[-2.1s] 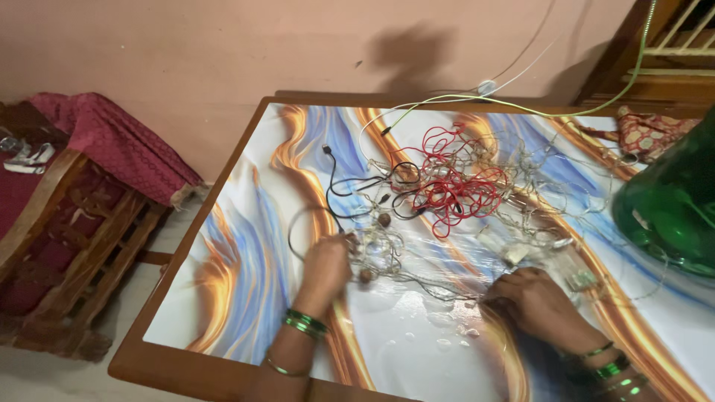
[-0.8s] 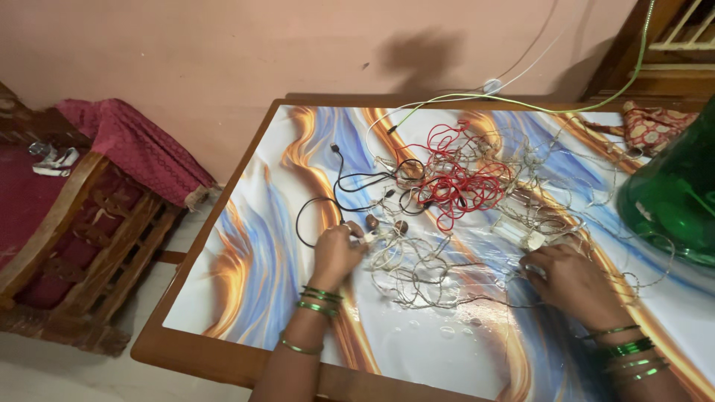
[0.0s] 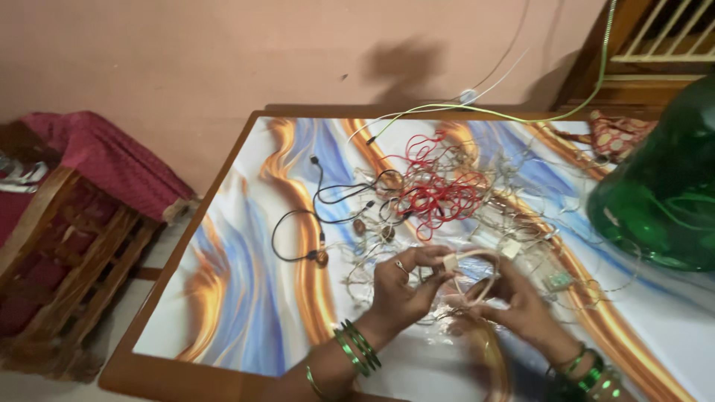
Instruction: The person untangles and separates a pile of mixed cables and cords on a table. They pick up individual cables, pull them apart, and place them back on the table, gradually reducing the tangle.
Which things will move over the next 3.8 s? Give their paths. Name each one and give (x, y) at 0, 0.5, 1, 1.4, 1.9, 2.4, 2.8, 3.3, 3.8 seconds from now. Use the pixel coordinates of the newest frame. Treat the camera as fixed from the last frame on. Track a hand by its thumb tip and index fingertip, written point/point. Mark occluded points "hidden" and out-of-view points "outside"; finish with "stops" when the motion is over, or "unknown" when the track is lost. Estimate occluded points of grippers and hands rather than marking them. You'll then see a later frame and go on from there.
short white USB cable: (475, 276) (481, 290) (429, 302) (454, 297) (460, 309) (457, 295) (456, 297) (463, 301) (505, 265)
left hand: (447, 274)/(435, 267) (450, 314)/(456, 302) (406, 256)/(423, 258) (454, 310)/(450, 308) (452, 301)/(458, 324) (447, 288)/(458, 298) (447, 290)/(455, 289) (449, 297)/(451, 294) (458, 311)/(454, 287)
right hand: (473, 305)/(473, 255) (503, 284)/(496, 277) (453, 338)/(441, 325) (484, 317)/(469, 304) (473, 305)/(461, 285) (471, 310)/(468, 290) (475, 308)/(468, 298) (475, 307)/(468, 286) (523, 263)/(519, 253)

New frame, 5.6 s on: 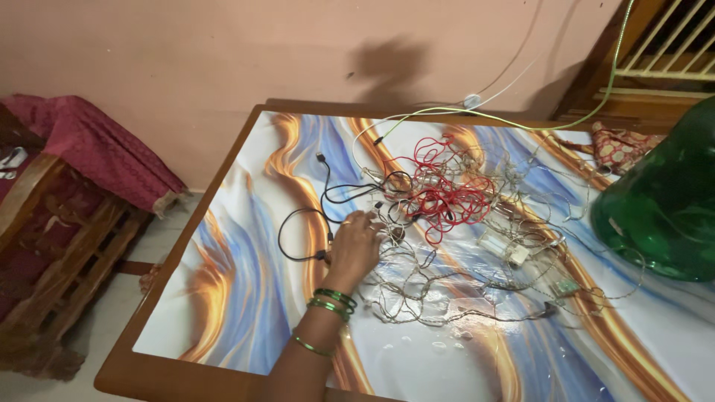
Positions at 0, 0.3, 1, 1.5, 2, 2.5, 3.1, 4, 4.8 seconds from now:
thin long white cord: hidden hidden (422, 244) (448, 220) hidden hidden (491, 238) (454, 261) (458, 267)
cord with brown wooden beads: (380, 234) (380, 234) (378, 250) (387, 235) (374, 236) (360, 222) (360, 230) stops
left hand: (382, 236)/(383, 225) (400, 267)/(401, 241) (410, 251)/(410, 245) (385, 239)/(382, 232) (339, 218)/(335, 219) (353, 221)/(344, 207) (429, 263)/(437, 272) (431, 262)/(438, 270) (437, 271)/(444, 279)

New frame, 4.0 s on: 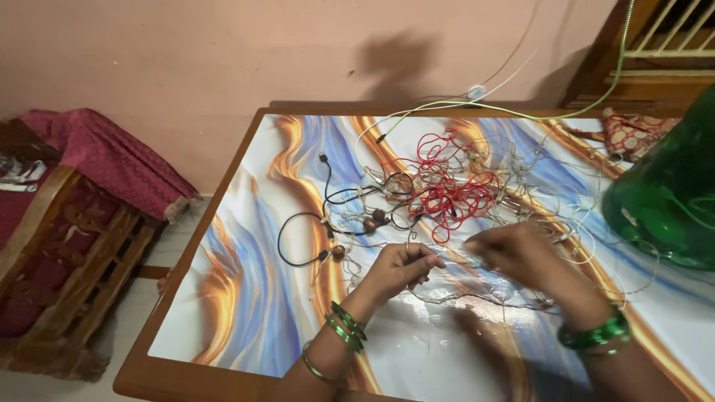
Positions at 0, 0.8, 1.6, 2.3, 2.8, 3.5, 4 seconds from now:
thin long white cord: (458, 257) (463, 262) (452, 263) (450, 257) (424, 269) (395, 246) (441, 260)
left hand: (434, 258)/(442, 266) (441, 267)/(449, 275) (439, 263)/(443, 267) (435, 264)/(439, 271) (422, 246)/(428, 256) (391, 226)/(404, 232) (430, 262)/(438, 274)
right hand: (475, 253)/(470, 246) (474, 247)/(473, 239) (476, 268)/(467, 262) (477, 255)/(467, 251) (443, 298)/(431, 294) (409, 276)/(409, 283) (459, 230)/(460, 228)

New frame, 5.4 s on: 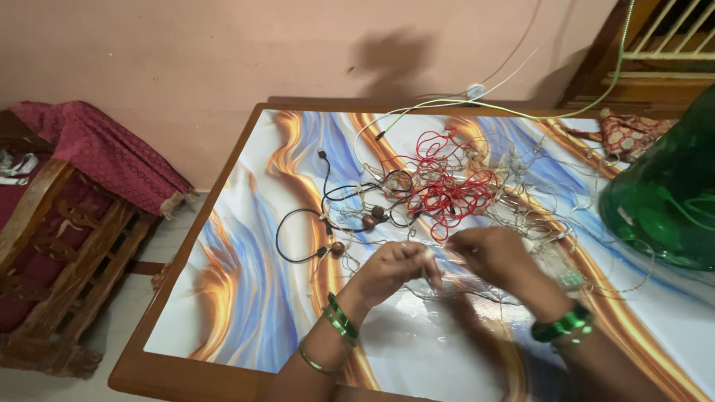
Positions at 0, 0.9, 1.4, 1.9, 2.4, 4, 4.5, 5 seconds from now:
thin long white cord: (432, 257) (420, 243) (421, 242) (419, 242) (426, 238) hidden hidden hidden
left hand: (424, 257)/(433, 271) (412, 233)/(429, 239) (415, 234)/(432, 233) (412, 235)/(423, 232) (430, 246)/(436, 229) (423, 246)/(415, 246) (347, 206)/(341, 208) (354, 211)/(354, 205)
right hand: (452, 252)/(449, 248) (427, 267)/(436, 265) (436, 246)/(435, 240) (429, 242)/(431, 237) (426, 247)/(431, 238) unknown

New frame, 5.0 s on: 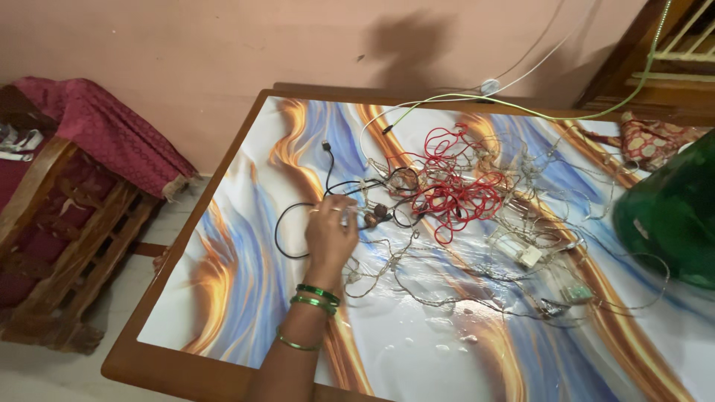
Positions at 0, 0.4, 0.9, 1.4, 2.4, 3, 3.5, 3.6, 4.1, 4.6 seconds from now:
cord with brown wooden beads: (366, 217) (370, 217) (432, 264) (433, 253) (464, 288) (453, 289) (503, 278) (517, 264) (483, 318) (585, 247)
left hand: (353, 210)/(353, 203) (368, 228)/(368, 216) (411, 245)/(424, 230) (394, 230)/(403, 220) (469, 311)/(467, 290) (452, 285)/(454, 279) (463, 299)/(472, 270) (457, 288)/(465, 273) (458, 302)/(465, 293) (397, 224)/(397, 227)
right hand: (640, 194)/(652, 191) (473, 277)/(478, 273) (458, 292)/(472, 251) (474, 277)/(478, 269) (504, 263)/(494, 260) (450, 307)/(448, 262) (539, 265)/(534, 253) (550, 261)/(544, 249) (491, 297)/(490, 290) (642, 252)/(637, 248)

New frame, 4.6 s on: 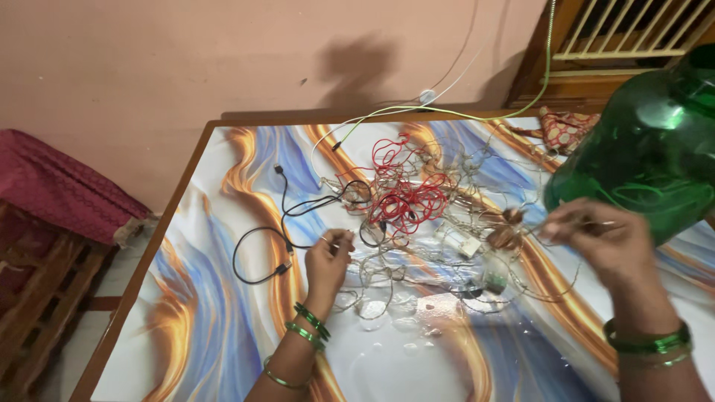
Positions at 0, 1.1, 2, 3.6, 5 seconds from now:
long black cable: (314, 205) (314, 205) (314, 205) (444, 235) (486, 247)
left hand: (352, 237)/(353, 240) (358, 256)/(348, 249) (310, 245)/(305, 244) (330, 239)/(331, 237) (405, 282)/(409, 299)
right hand: (556, 226)/(551, 224) (644, 109)/(656, 101) (426, 264)/(422, 233) (535, 215)/(551, 188) (441, 275)/(431, 264)

